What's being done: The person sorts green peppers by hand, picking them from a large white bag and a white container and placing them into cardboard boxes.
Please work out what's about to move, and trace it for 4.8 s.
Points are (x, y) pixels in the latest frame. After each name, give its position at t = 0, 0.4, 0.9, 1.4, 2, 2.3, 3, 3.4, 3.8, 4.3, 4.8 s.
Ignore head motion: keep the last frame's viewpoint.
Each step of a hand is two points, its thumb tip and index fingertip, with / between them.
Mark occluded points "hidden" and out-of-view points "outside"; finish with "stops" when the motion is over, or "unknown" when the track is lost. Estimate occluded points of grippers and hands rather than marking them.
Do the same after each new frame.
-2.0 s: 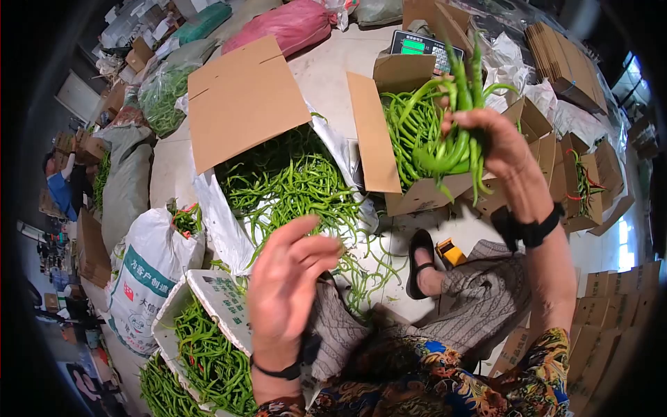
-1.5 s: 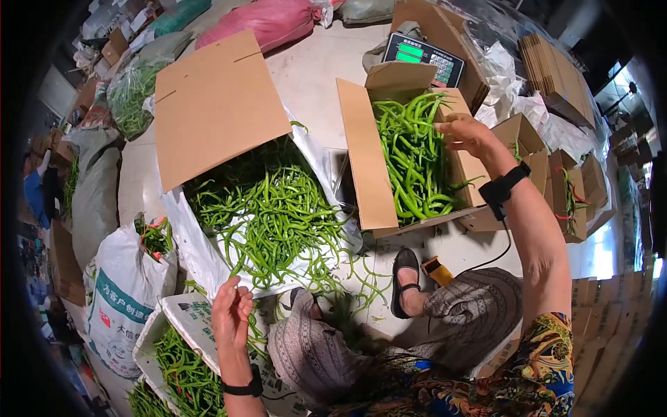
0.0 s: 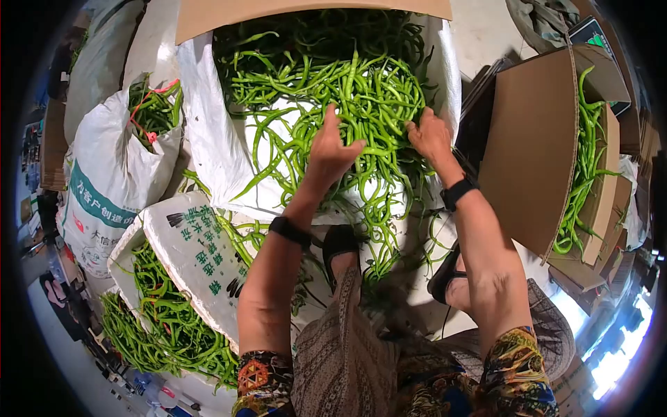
bunch of green peppers: (377, 109) (371, 113) (358, 126) (356, 137) (362, 125) (372, 132) (368, 117) (290, 129) (392, 166) (402, 188) (356, 195)
left hand: (362, 143)/(330, 105) (372, 136)/(347, 94) (316, 155)/(299, 132) (298, 169)/(276, 148) (353, 121)/(351, 110) (346, 136)/(347, 128) (344, 131)/(342, 121) (299, 144)/(296, 135) (388, 183)/(384, 175) (397, 201)/(389, 188) (361, 207)/(370, 189)
right hand: (409, 126)/(424, 119) (393, 132)/(392, 121) (407, 155)/(403, 152) (402, 170)/(404, 163) (395, 151)/(397, 133) (420, 170)/(415, 149) (409, 176)/(407, 162) (421, 179)/(415, 173) (412, 185)/(401, 168) (412, 205)/(407, 184) (447, 208)/(454, 195)

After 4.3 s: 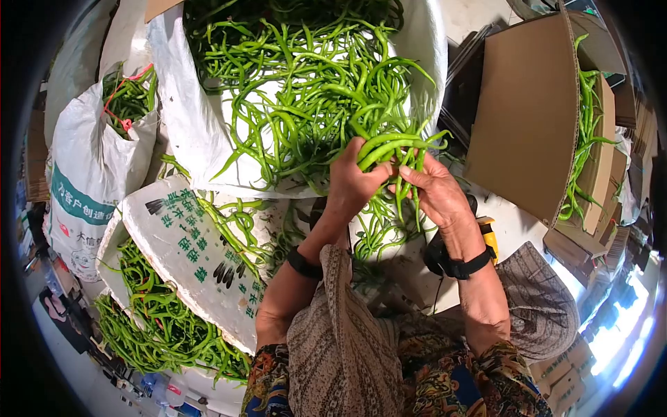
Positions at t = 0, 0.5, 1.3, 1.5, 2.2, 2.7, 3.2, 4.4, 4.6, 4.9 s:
bunch of green peppers: (391, 149) (341, 159) (410, 184) (411, 180) (409, 184) (415, 184) (380, 176) (426, 195) (435, 207) (449, 213)
left hand: (386, 164)/(377, 151) (348, 172)/(356, 153) (408, 209)/(412, 176) (403, 199)/(404, 173) (406, 205)/(411, 184) (410, 202)/(415, 186) (387, 186)/(392, 169) (425, 216)/(421, 181) (385, 195)/(393, 181) (394, 212)/(400, 197)
right hand: (403, 168)/(397, 146) (439, 172)/(446, 160) (416, 202)/(417, 191) (418, 199)/(419, 195) (427, 197)/(425, 190) (440, 193)/(441, 182) (440, 230)/(443, 217) (422, 180)/(419, 176) (447, 187)/(437, 179) (452, 199)/(444, 194)

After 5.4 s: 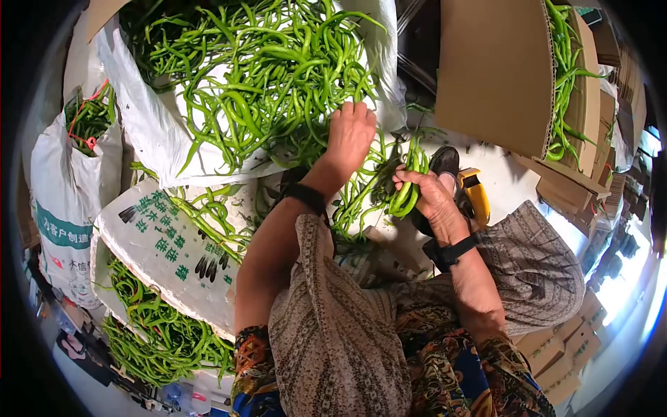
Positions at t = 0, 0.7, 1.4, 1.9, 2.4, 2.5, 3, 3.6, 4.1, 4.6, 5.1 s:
bunch of green peppers: (411, 177) (424, 172) (435, 183) (424, 190) (404, 201) (401, 201) (418, 186) (466, 210) (533, 262) (554, 259) (509, 280)
left hand: (362, 126)/(367, 122) (388, 127)/(386, 122) (356, 167)/(349, 156) (352, 153)/(355, 144) (372, 200)/(374, 194) (371, 195)/(372, 186) (370, 165)/(366, 162) (317, 273)/(311, 205) outside (545, 295)/(565, 266) (531, 361)/(562, 294)
right hand: (401, 174)/(399, 169) (409, 169)/(407, 156) (430, 173)/(423, 163) (414, 182)/(413, 178) (393, 209)/(387, 192) (393, 211)/(387, 192) (416, 179)/(409, 165) (472, 220)/(450, 164) (559, 303)/(566, 240) (580, 330)/(586, 306) (578, 296)/(569, 270)

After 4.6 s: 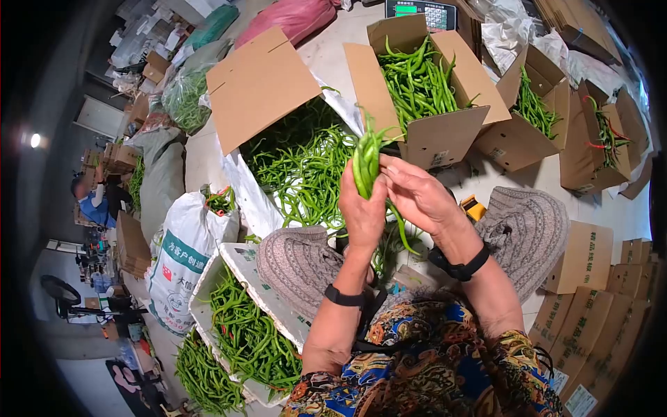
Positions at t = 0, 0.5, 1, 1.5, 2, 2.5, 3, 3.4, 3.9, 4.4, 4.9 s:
bunch of green peppers: (368, 162) (357, 182) (365, 183) (404, 126) (421, 71) (360, 86) hidden hidden hidden hidden hidden
bunch of green peppers: hidden hidden hidden hidden hidden hidden hidden hidden (378, 223) (396, 209) (410, 199)
left hand: (380, 178)/(358, 157) (340, 185)/(361, 164) (360, 187)/(363, 163) (390, 186)/(375, 148) (246, 213)/(252, 200) (307, 227)/(310, 225) (318, 198)/(318, 194) (338, 206)/(338, 204) (369, 228)/(368, 224) (369, 191)/(369, 191) (373, 200)/(373, 200)
right hand: (392, 168)/(371, 156) (416, 166)/(400, 162) (391, 188)/(381, 180) (388, 161)/(388, 143) (447, 83)/(445, 69) (398, 182)/(403, 165) (362, 202)/(361, 195) (386, 242)/(389, 240) (380, 214)/(378, 218) (390, 215)/(391, 215) (396, 205)/(397, 208)

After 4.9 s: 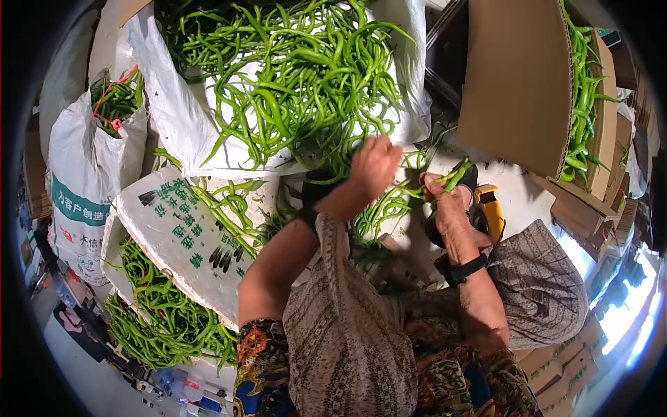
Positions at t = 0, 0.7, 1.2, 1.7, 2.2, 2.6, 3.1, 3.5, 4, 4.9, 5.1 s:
bunch of green peppers: (450, 179) (431, 192) (439, 189) (438, 192) (426, 193) (453, 193) (426, 195) (450, 194) (428, 192) (411, 198) (425, 193)
left hand: (395, 157)/(396, 156) (389, 177)/(394, 171) (347, 178)/(354, 166) (372, 169)/(370, 164) (391, 207)/(385, 208) (333, 188)/(330, 175) (400, 188)/(406, 180) (397, 145)/(400, 137) (403, 192)/(406, 187) (394, 186)/(400, 183) (324, 114)/(314, 92)
right hand: (426, 178)/(422, 177) (417, 188)/(408, 189) (431, 184)/(428, 184) (429, 190)/(427, 189) (415, 189)/(415, 187) (445, 189)/(444, 189) (422, 182)/(418, 183) (446, 188)/(441, 190) (425, 199)/(426, 183) (403, 210)/(400, 192) (419, 195)/(416, 189)

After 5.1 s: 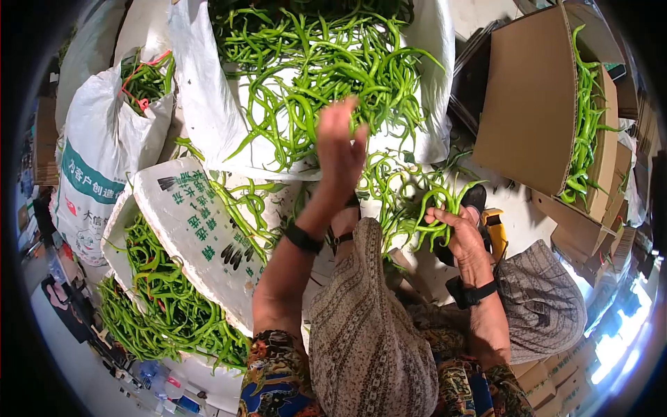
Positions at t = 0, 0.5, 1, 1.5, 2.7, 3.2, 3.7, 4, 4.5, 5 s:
bunch of green peppers: (442, 208) (442, 197) (430, 191) (448, 201) (461, 188) (496, 224) (516, 332) (534, 330) (520, 311) (532, 300)
left hand: (362, 125)/(358, 103) (355, 150)/(352, 147) (392, 187)/(397, 188) (396, 159)/(396, 153) (441, 214)/(451, 196) outside (495, 355)/(480, 311) (527, 317)/(527, 276) (515, 331)/(538, 267) (528, 321)/(543, 263)
right hand: (437, 209)/(434, 204) (437, 192)/(436, 191) (424, 208)/(419, 190) (439, 206)/(442, 197) (454, 188)/(451, 170) (492, 245)/(486, 197) (535, 369)/(516, 326) (535, 377)/(551, 334) (576, 294)/(567, 274) (556, 367)/(572, 332)

